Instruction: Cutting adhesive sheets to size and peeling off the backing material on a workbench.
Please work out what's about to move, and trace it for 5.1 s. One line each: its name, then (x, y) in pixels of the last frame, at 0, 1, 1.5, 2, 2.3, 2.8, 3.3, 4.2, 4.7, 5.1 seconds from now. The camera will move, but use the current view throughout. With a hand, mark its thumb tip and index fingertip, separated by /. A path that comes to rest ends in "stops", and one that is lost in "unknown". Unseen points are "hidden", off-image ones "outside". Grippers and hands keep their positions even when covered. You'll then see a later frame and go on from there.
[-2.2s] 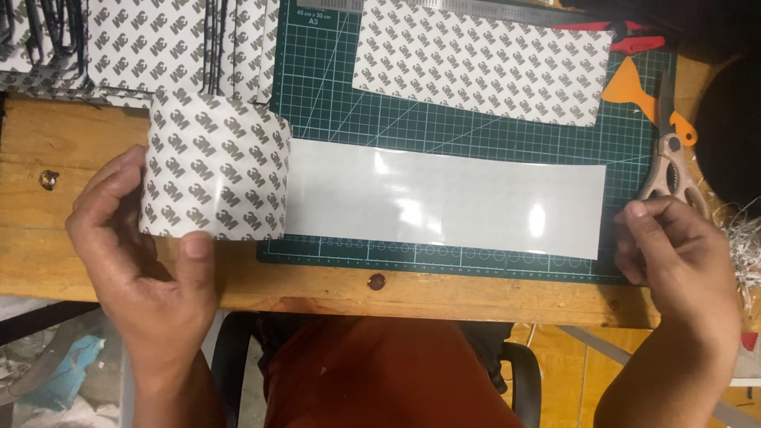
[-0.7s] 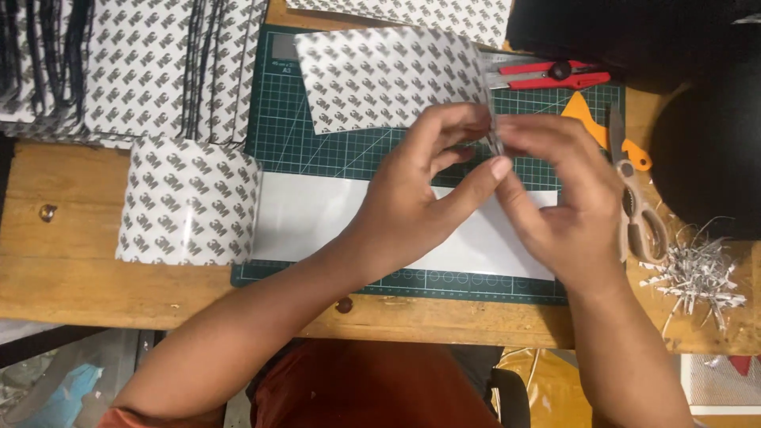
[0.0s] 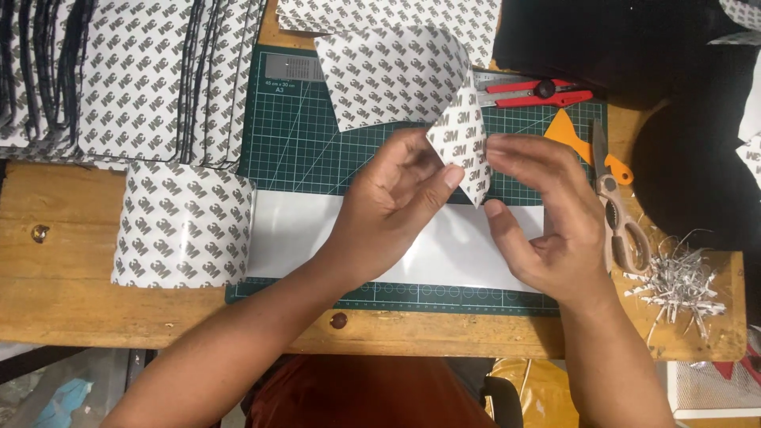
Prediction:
cut 3M adhesive sheet: (422, 86) (430, 91) (429, 92) (424, 94) (418, 93) (410, 92) (410, 94) (407, 100) (419, 110) (431, 115)
3M printed backing paper: (410, 81) (419, 86) (418, 88) (415, 91) (410, 90) (402, 89) (401, 91) (399, 98) (401, 105) (402, 109)
left hand: (454, 178)/(455, 141) (455, 179)/(469, 148) (455, 180)/(468, 141) (457, 180)/(463, 158) (458, 183)/(466, 169) (456, 178)/(467, 170) (456, 177)/(462, 174) (452, 186)/(468, 169) (447, 172)/(445, 141) (441, 161)/(448, 153)
right hand: (491, 195)/(493, 160) (471, 194)/(485, 154) (470, 195)/(486, 150) (467, 200)/(488, 152) (465, 202)/(483, 157) (488, 191)/(489, 158) (469, 193)/(484, 155) (488, 185)/(494, 153) (496, 176)/(499, 151) (503, 171)/(505, 145)

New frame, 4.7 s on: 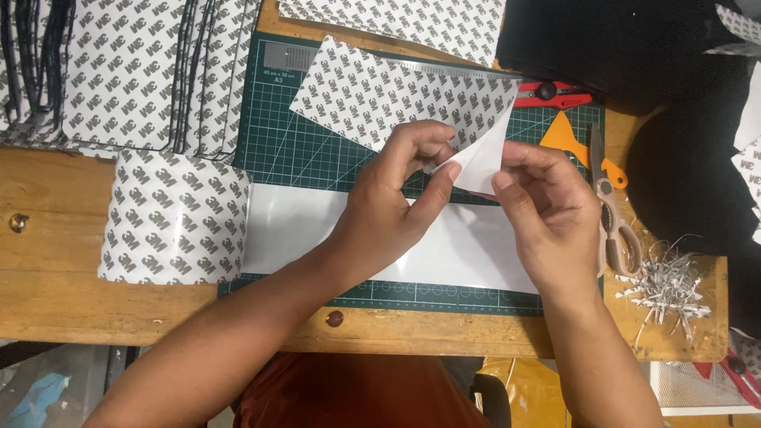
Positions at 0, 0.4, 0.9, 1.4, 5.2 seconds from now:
cut 3M adhesive sheet: (422, 107) (435, 113) (457, 121) (484, 118) (432, 105)
3M printed backing paper: (404, 101) (405, 105) (410, 100) (425, 96) hidden
left hand: (454, 171)/(452, 140) (447, 160)/(454, 152) (435, 144)/(437, 135) (414, 126)/(415, 119) unknown
right hand: (500, 177)/(503, 151) (506, 173)/(509, 146) (513, 168)/(512, 146) (538, 158)/(540, 146) (559, 130)/(568, 114)

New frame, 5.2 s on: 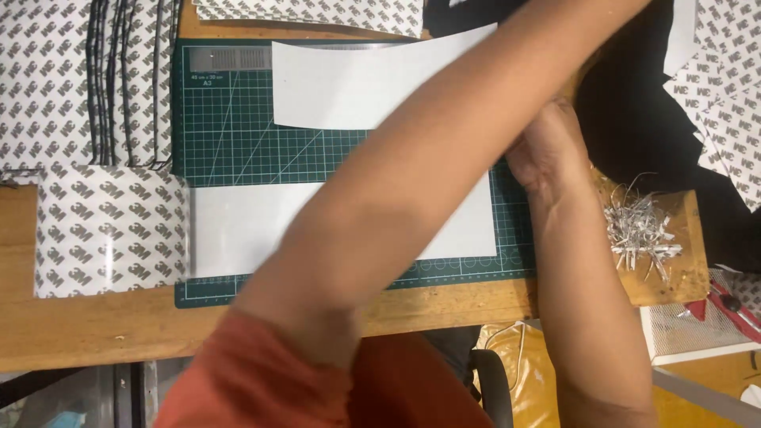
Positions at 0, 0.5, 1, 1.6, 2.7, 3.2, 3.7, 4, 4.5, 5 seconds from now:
cut 3M adhesive sheet: (369, 86) (326, 71) (397, 83) (398, 92) hidden (458, 181) (446, 131) (419, 143) (372, 168) (365, 202)
right hand: (497, 90)/(502, 72) (498, 91)/(501, 70) (516, 84)/(507, 58) (518, 75)/(506, 62) unknown

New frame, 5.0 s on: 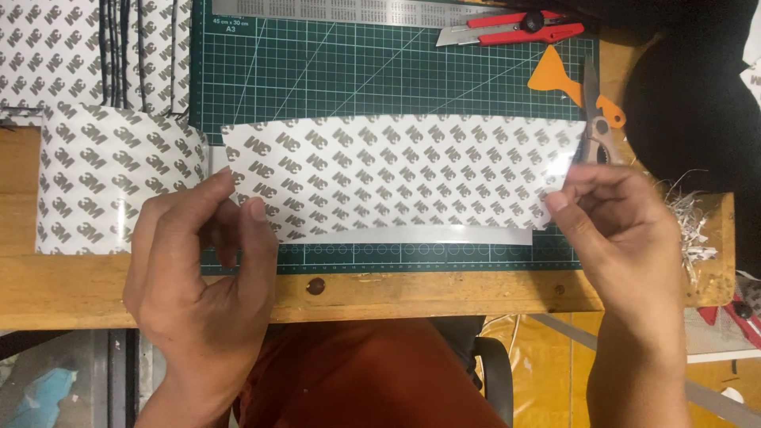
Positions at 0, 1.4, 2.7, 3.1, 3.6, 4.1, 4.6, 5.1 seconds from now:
cut 3M adhesive sheet: (404, 174) (403, 190) (401, 196) stops
left hand: (246, 198)/(228, 179) (276, 205)/(268, 185) (283, 207)/(276, 187) stops
right hand: (553, 203)/(570, 175) (534, 224)/(535, 193) (525, 230)/(532, 190) stops

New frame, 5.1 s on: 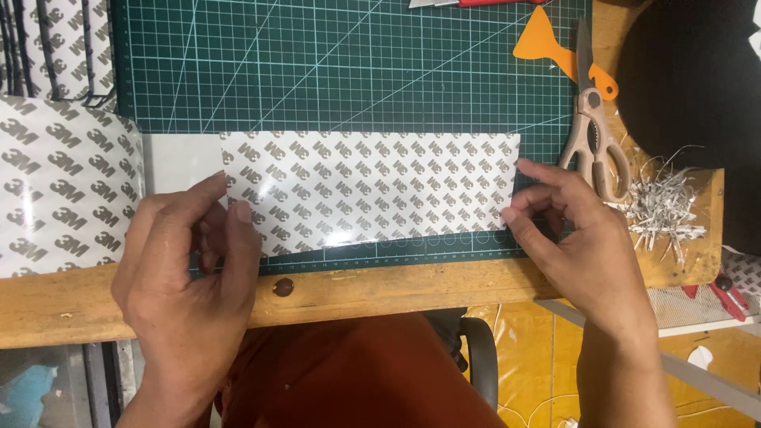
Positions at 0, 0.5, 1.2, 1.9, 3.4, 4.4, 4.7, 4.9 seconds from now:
cut 3M adhesive sheet: (371, 188) (372, 189) (372, 189) (373, 190) (382, 184) (388, 182) stops
left hand: (236, 202)/(223, 179) (238, 205)/(223, 182) (241, 207)/(225, 182) (241, 207)/(226, 182) (244, 204)/(234, 178) (250, 200)/(237, 173) stops
right hand: (510, 214)/(519, 166) (511, 213)/(521, 167) (510, 214)/(522, 166) (510, 216)/(524, 165) (506, 218)/(532, 167) stops

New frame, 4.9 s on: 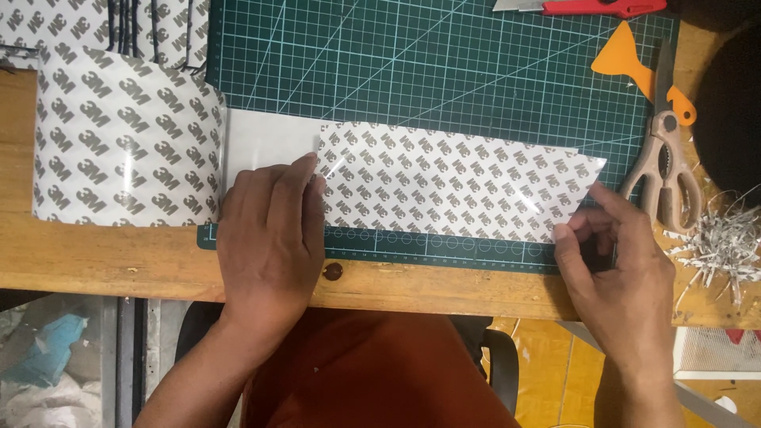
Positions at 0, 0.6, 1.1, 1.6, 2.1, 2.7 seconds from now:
left hand: (316, 181)/(312, 158) (316, 178)/(313, 158) (317, 177)/(314, 158) (319, 177)/(316, 157) (311, 175)/(312, 142) (289, 195)/(341, 157)
right hand: (562, 233)/(597, 186) (563, 232)/(598, 186) (562, 233)/(599, 186) (560, 233)/(601, 181) (562, 234)/(603, 181) (564, 235)/(620, 183)

